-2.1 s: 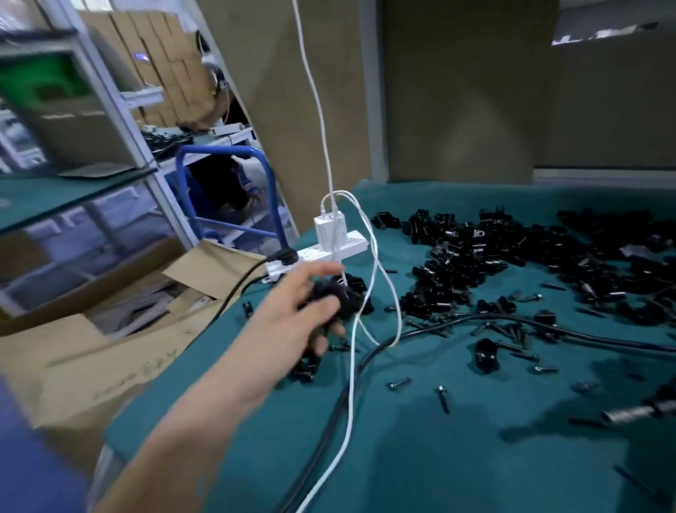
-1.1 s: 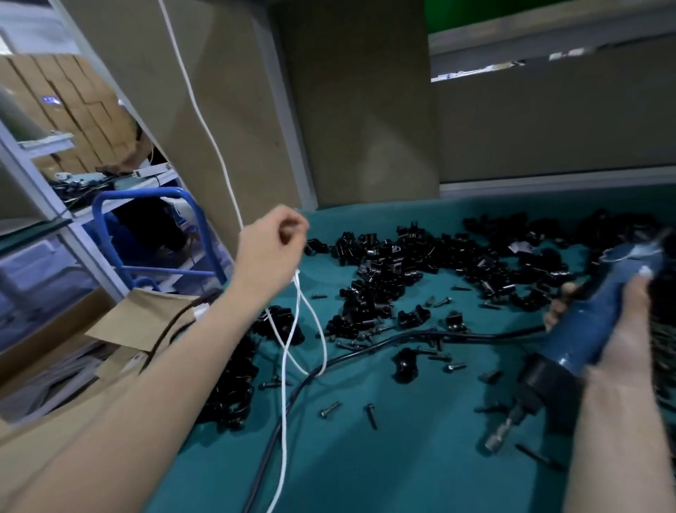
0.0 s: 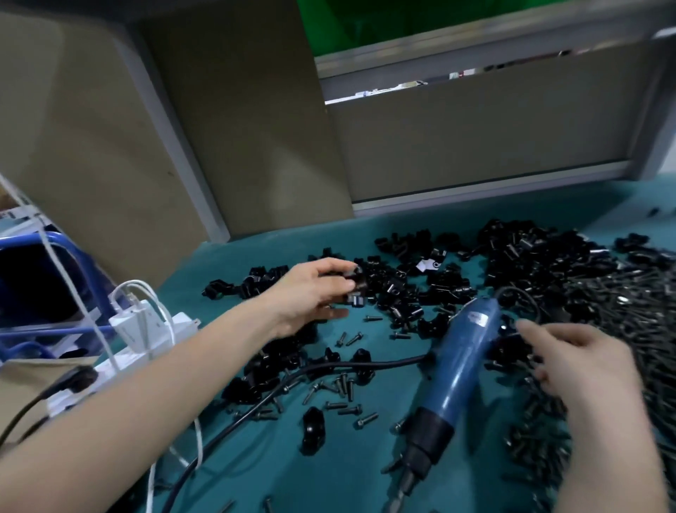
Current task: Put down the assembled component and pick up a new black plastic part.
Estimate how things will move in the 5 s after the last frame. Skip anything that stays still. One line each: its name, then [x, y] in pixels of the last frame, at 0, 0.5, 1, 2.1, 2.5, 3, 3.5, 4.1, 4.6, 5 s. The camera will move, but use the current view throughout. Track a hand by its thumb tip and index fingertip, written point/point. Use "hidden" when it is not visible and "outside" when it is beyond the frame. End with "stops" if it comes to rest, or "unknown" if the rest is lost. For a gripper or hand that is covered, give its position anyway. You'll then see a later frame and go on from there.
black plastic clamp cap: [354, 286] [541, 307] [559, 317] [377, 393] [367, 416] [364, 441] [363, 444] [361, 452] [366, 455] [371, 470]
black plastic clamp body: hidden hidden [400, 237] [325, 416] [330, 429] [335, 442] [340, 444] [336, 452] [330, 460] [323, 474]
left hand: [353, 286]/[360, 271] [499, 272]/[511, 259] [387, 227]/[397, 230] [324, 418]/[337, 369] [376, 468]/[335, 373] [385, 474]/[353, 417] [375, 470]/[355, 398] [372, 470]/[352, 395] [368, 480]/[344, 400] [372, 496]/[337, 390]
right hand: [511, 314]/[525, 330] [551, 294]/[524, 281] [568, 311]/[542, 298] [370, 398]/[362, 358] [367, 436]/[353, 396] [353, 460]/[357, 420] [345, 472]/[352, 425] [348, 485]/[354, 429] [374, 446]/[349, 414] [376, 474]/[348, 439]

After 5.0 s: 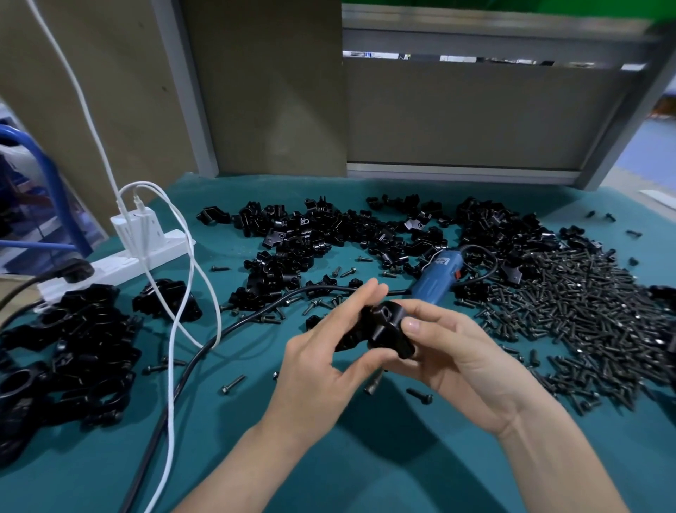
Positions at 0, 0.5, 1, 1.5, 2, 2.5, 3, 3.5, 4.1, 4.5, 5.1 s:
black plastic clamp cap: [391, 329] [390, 318] [389, 321] [387, 324] [391, 325] [394, 331] [387, 322] [376, 321] [385, 313] [381, 316] [373, 316]
black plastic clamp body: [354, 330] [355, 324] [356, 326] [354, 330] [357, 330] [359, 335] [360, 328] [360, 324] [371, 317] [367, 316] [361, 311]
left hand: [392, 344]/[370, 273] [371, 320]/[376, 291] [369, 318]/[376, 300] [369, 325]/[375, 311] [372, 325]/[376, 309] [389, 334]/[391, 290] [404, 347]/[384, 294] [395, 340]/[375, 287] [390, 344]/[392, 305] [382, 345]/[376, 294] [366, 329]/[367, 292]
right hand: [400, 326]/[370, 313] [394, 312]/[368, 299] [390, 319]/[369, 306] [389, 322]/[365, 306] [392, 319]/[364, 308] [391, 327]/[371, 313] [385, 325]/[384, 304] [380, 335]/[366, 301] [378, 326]/[382, 301] [376, 331]/[379, 299] [375, 327]/[373, 296]

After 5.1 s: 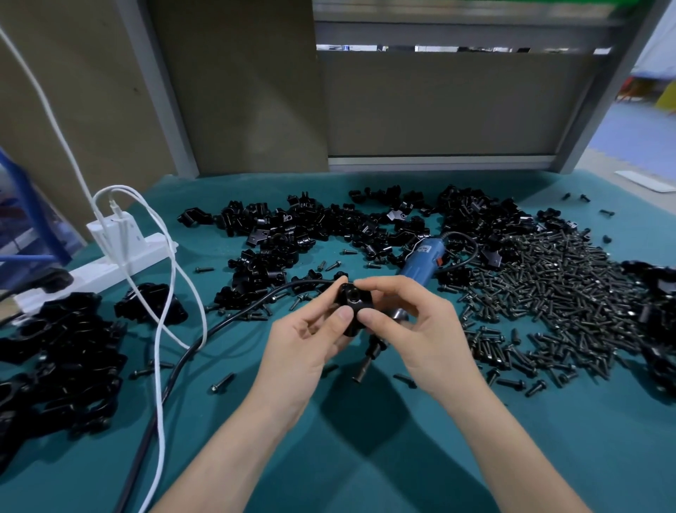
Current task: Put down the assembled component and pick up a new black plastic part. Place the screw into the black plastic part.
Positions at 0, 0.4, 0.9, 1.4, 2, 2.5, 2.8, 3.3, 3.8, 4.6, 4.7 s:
black plastic clamp cap: [356, 306] [353, 304] [352, 311] [353, 317] [364, 324] [364, 323] [358, 316] [353, 316] [350, 317] [344, 307] [344, 302]
black plastic clamp body: [343, 301] [339, 301] [341, 307] [341, 307] [352, 314] [352, 315] [345, 314] [341, 316] [338, 316] [331, 309] [332, 304]
dark metal screw: hidden hidden hidden hidden hidden [413, 316] [370, 322] [362, 309] [354, 310] [351, 310] [356, 307]
left hand: [349, 318]/[349, 282] [349, 321]/[346, 281] [350, 319]/[359, 292] [342, 319]/[351, 305] [359, 328]/[356, 300] [357, 323]/[355, 300] [356, 325]/[354, 296] [356, 328]/[354, 292] [362, 327]/[357, 295] [351, 322]/[346, 277] [348, 311]/[345, 273]
right hand: [359, 316]/[354, 286] [357, 312]/[353, 286] [355, 315]/[349, 291] [467, 322]/[464, 326] [455, 336]/[477, 333] [425, 313]/[444, 317] [365, 332]/[379, 331] [363, 304]/[373, 308] [354, 315]/[368, 324] [353, 315]/[355, 315] [357, 310]/[357, 315]

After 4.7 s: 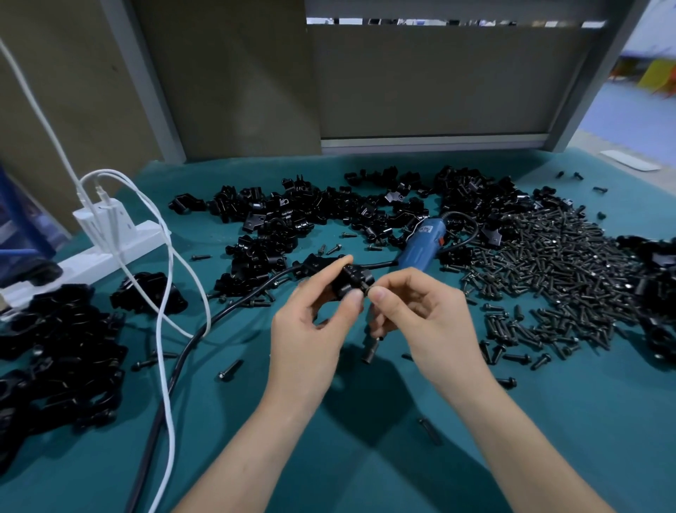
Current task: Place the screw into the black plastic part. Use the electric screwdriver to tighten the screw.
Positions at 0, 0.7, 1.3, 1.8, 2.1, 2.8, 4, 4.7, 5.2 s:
blue electric screwdriver: [417, 253] [417, 253] [417, 253] [417, 253] [417, 253] [417, 253] [458, 200] [470, 153] [451, 135]
black plastic clamp cap: [354, 283] [384, 306] [384, 306] [385, 302] [380, 308] [377, 313] [326, 295] [317, 309] [320, 308]
black plastic clamp body: [341, 286] [338, 300] [343, 306] [366, 307] [365, 308] [363, 309] [317, 297] [306, 309] [308, 309]
dark metal screw: [367, 288] [380, 280] [374, 283] [372, 287] [371, 288] [369, 292] [343, 297] [330, 290] hidden
left hand: [358, 292]/[355, 254] [375, 292]/[360, 252] [371, 296]/[368, 277] [363, 303]/[387, 291] [354, 301]/[380, 292] [372, 303]/[381, 286] [331, 294]/[330, 270] [325, 296]/[331, 308] [330, 296]/[334, 306]
right hand: [368, 290]/[368, 296] [394, 281]/[385, 286] [386, 280]/[383, 279] [356, 299]/[362, 287] [377, 288]/[360, 278] [376, 279]/[366, 285] [463, 160]/[467, 151] [488, 88]/[457, 105] [443, 87]/[419, 108]

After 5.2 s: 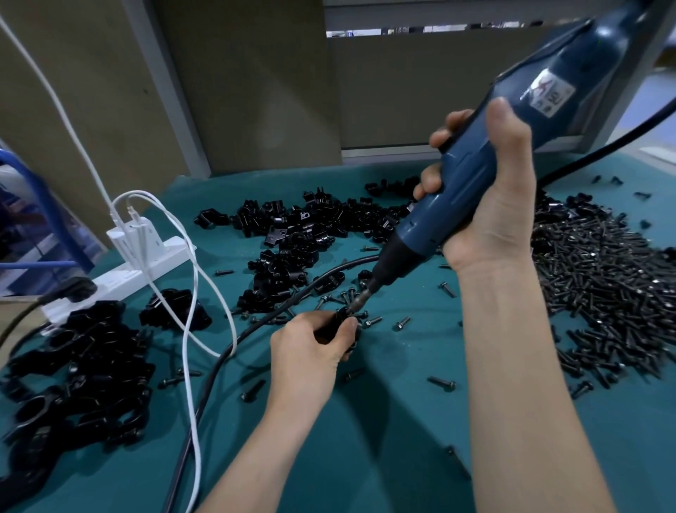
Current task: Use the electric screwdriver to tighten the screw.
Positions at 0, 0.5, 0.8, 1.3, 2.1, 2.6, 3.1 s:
blue electric screwdriver: [481, 159] [464, 149] [457, 152] [444, 141] [478, 159] [491, 185] [480, 215]
black plastic clamp cap: [341, 329] [341, 329] [342, 329] [342, 330] [339, 352] [348, 340] [350, 446]
left hand: [352, 316]/[356, 327] [343, 309]/[344, 319] [343, 310]/[349, 322] [338, 305]/[351, 321] [334, 289]/[348, 317] [365, 310]/[364, 320] [349, 300]/[342, 325]
right hand: [471, 107]/[445, 128] [445, 118]/[417, 134] [433, 122]/[408, 136] [404, 133]/[382, 142] [474, 107]/[430, 124] [498, 133]/[469, 152] [508, 165]/[477, 173]

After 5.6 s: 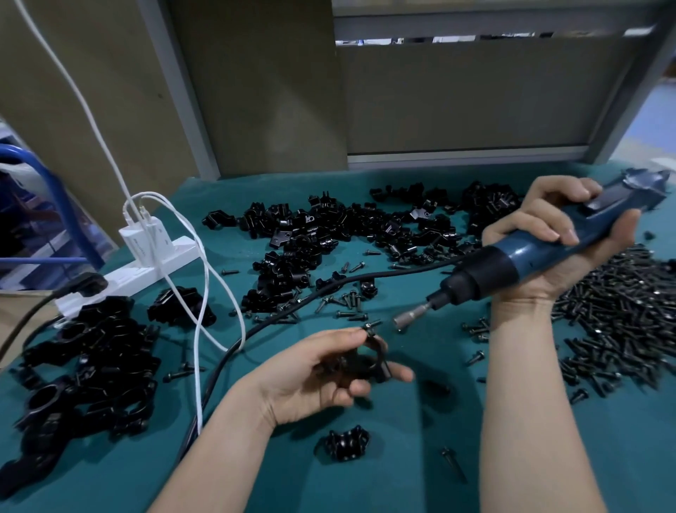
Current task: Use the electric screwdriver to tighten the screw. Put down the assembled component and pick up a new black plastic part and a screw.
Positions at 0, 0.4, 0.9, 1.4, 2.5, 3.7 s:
blue electric screwdriver: [539, 249] [442, 274] [426, 304] [423, 310] stops
black plastic clamp body: [357, 365] [343, 320] [340, 306] [345, 308] [356, 315] [346, 334]
dark metal screw: hidden hidden hidden hidden [506, 266] [371, 301]
left hand: [375, 341]/[386, 348] [331, 294]/[360, 306] [344, 307]/[351, 301] [349, 309]/[361, 305] [371, 321]/[375, 303] [347, 291]/[384, 319]
right hand: outside [437, 212]/[423, 234] [420, 250]/[453, 261] [592, 264]/[588, 264] [513, 278]/[511, 262] [373, 286]/[377, 287]

